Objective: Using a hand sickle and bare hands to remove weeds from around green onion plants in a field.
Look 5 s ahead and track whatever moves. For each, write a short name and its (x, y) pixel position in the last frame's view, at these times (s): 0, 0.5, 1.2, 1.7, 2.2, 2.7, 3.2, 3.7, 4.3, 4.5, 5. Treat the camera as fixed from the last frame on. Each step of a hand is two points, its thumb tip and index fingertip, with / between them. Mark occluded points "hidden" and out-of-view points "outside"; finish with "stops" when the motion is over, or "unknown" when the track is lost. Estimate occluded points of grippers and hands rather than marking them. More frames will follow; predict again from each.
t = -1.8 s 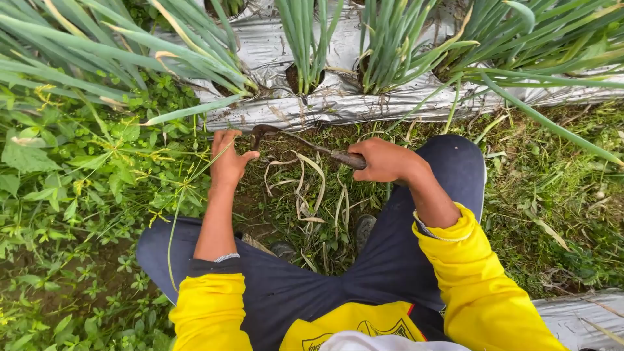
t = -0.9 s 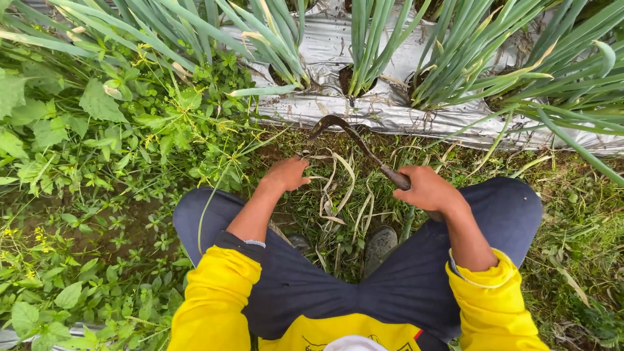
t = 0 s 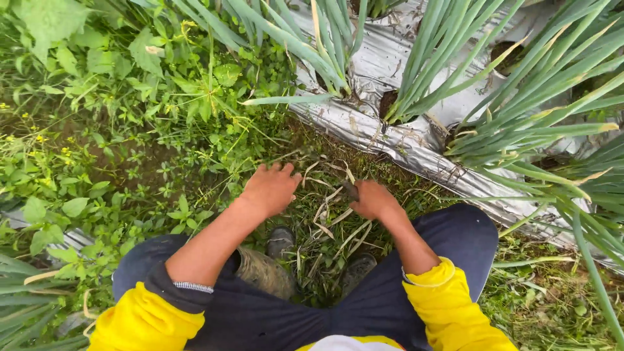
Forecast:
curved hand sickle with wooden handle: (342, 175) (344, 159) (326, 155) (329, 156) (314, 148) (305, 154) (296, 134) (301, 137) (304, 149) (307, 143) (295, 149)
left hand: (294, 198)/(297, 178) (302, 168)/(305, 165) (258, 128)/(276, 119) (253, 122)/(257, 118) (246, 114)/(255, 108) (237, 114)/(244, 113) (249, 132)/(254, 131) (264, 135)/(263, 137) (262, 153)/(262, 155) (253, 148)/(257, 145) (244, 137)/(245, 118)
right hand: (353, 209)/(356, 197) (358, 209)/(367, 198) (331, 214)/(337, 207) (330, 213)/(334, 207) (311, 202)/(317, 197) (301, 205)/(306, 201) (297, 184)/(303, 179) (302, 190)/(308, 182) (306, 201)/(312, 194) (305, 195)/(311, 188) (297, 197)/(306, 186)

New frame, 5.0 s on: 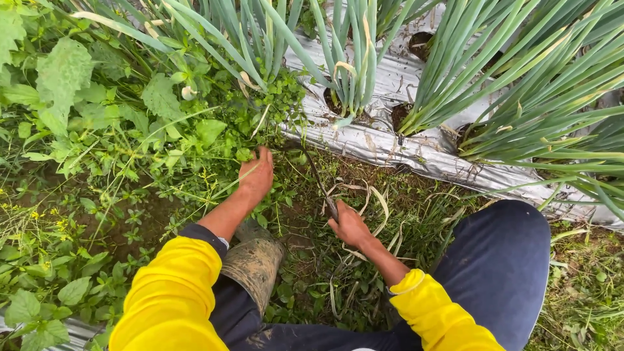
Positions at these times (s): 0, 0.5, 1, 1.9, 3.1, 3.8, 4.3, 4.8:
curved hand sickle with wooden handle: (317, 175) (315, 180) (327, 160) (327, 165) (314, 190) (312, 192) (306, 197) (317, 164)
left hand: (268, 172)/(265, 153) (263, 178)/(260, 172) (280, 163)/(273, 152) (272, 165)/(272, 163) (265, 172)/(261, 176) (265, 184)/(256, 185) (267, 190)/(259, 180) (249, 187)/(245, 194)
right hand: (330, 225)/(335, 212) (328, 223)/(333, 210) (334, 212)/(337, 205) (336, 219)/(337, 213) (325, 232)/(331, 223) (325, 242)/(332, 234) (323, 239)/(329, 230) (314, 216)/(322, 211)

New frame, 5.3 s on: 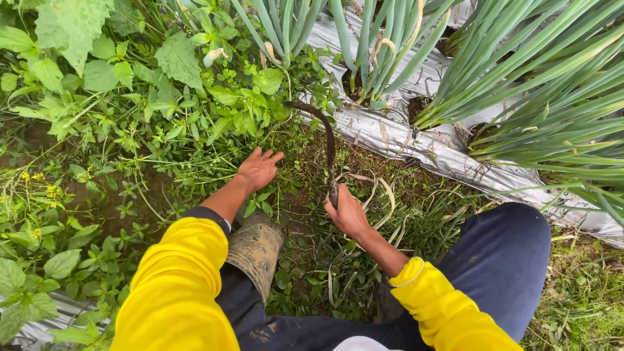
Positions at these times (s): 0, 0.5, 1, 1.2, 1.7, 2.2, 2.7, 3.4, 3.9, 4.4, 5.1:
curved hand sickle with wooden handle: (331, 150) (324, 170) (329, 195) (329, 161) (322, 195) (327, 199) (346, 158) (354, 163) (357, 193) (355, 197) (354, 221)
left hand: (263, 169)/(261, 176) (265, 175)/(263, 182) (258, 187)/(260, 189) (252, 181)/(257, 185) (252, 181)/(257, 185) (266, 202)/(269, 190) (282, 199)/(281, 181) (285, 183)/(289, 169) (286, 183)/(291, 172) (288, 186)/(290, 149) (344, 208)/(339, 174)
right hand: (325, 203)/(333, 199) (337, 221)/(343, 215) (348, 241)/(353, 228) (334, 210)/(340, 204) (338, 237)/(343, 229) (350, 243)/(353, 234) (354, 208)/(359, 203) (362, 214)/(368, 209) (381, 236)/(385, 225) (384, 250)/(384, 241) (385, 272)/(382, 260)

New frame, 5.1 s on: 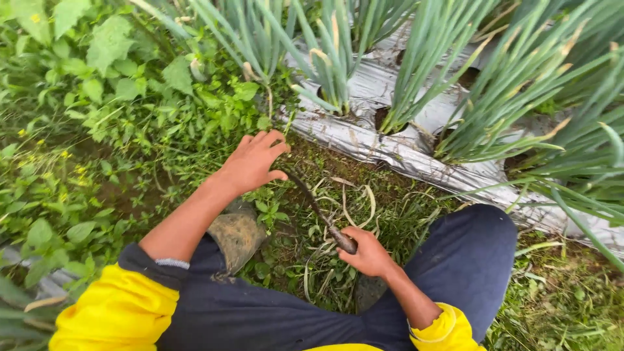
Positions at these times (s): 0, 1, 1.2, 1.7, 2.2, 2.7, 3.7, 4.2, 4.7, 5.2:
curved hand sickle with wooden handle: (314, 204) (322, 195) (323, 196) (324, 195) (327, 194) (327, 193) (330, 191) (328, 193) (329, 191) (340, 182)
left hand: (287, 177)/(285, 152) (282, 161)/(280, 144) (281, 161)/(279, 143) (278, 164)/(277, 144) (275, 163)/(274, 144) (275, 163)/(274, 144) (270, 165)/(270, 146) (291, 163)/(277, 146) (280, 165)/(272, 150) (265, 168)/(264, 154)
right hand: (340, 251)/(339, 241) (345, 247)/(343, 239) (344, 248)/(342, 240) (345, 248)/(342, 239) (347, 247)/(346, 237) (348, 246)/(346, 234) (349, 245)/(348, 235) (348, 246)/(348, 237) (347, 246)/(347, 235) (351, 238)/(351, 230)

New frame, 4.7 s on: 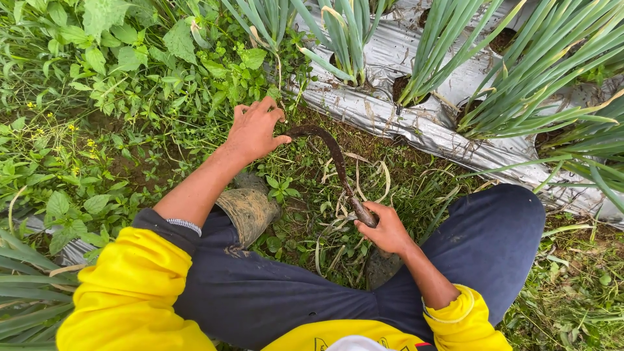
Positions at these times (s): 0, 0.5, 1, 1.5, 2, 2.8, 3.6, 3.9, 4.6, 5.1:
curved hand sickle with wooden handle: (340, 168) (352, 158) (359, 158) (344, 150) (332, 143) hidden (326, 138) (320, 171) (320, 154) (309, 164)
left hand: (288, 140)/(280, 124) (273, 143)/(272, 127) (266, 141)/(276, 120) (291, 123)/(288, 110) (323, 91)/(309, 76) (453, 145)/(455, 138) (394, 137)/(398, 126) (315, 124)/(317, 127) (319, 94)/(334, 97) (296, 93)/(314, 91)
right hand: (358, 224)/(357, 213) (362, 217)/(362, 208) (361, 210)/(361, 204) (346, 191)/(344, 190) (332, 171)/(335, 177) (324, 250)/(331, 252) (318, 170)/(323, 178) (313, 171)/(317, 188) (311, 166)/(318, 178) (296, 165)/(306, 180)

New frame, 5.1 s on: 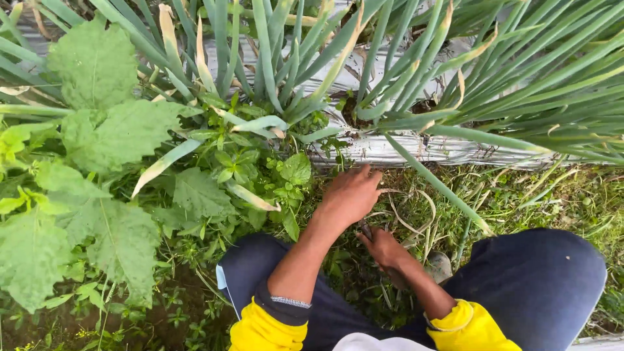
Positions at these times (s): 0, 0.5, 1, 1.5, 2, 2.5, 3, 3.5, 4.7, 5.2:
curved hand sickle with wooden handle: (365, 228) (351, 212) (367, 204) (349, 182) (345, 189) (341, 198) (357, 180) (345, 186) (350, 192) (345, 203)
left hand: (370, 192)/(380, 176) (331, 196)/(327, 174) (285, 188)/(291, 170) (284, 192)/(289, 165) (280, 196)/(275, 187) (291, 205)/(287, 203) (310, 183)/(286, 174) (306, 176)/(286, 173) (294, 194)/(303, 193) (287, 205)/(290, 202)
right hand: (355, 238)/(365, 243) (353, 241)/(358, 250) (365, 247)/(371, 236) (353, 213)/(357, 206) (353, 221)/(356, 218) (350, 230)/(353, 224) (354, 219)/(358, 214) (350, 222)/(353, 218) (352, 224)/(354, 219) (356, 234)/(361, 219)

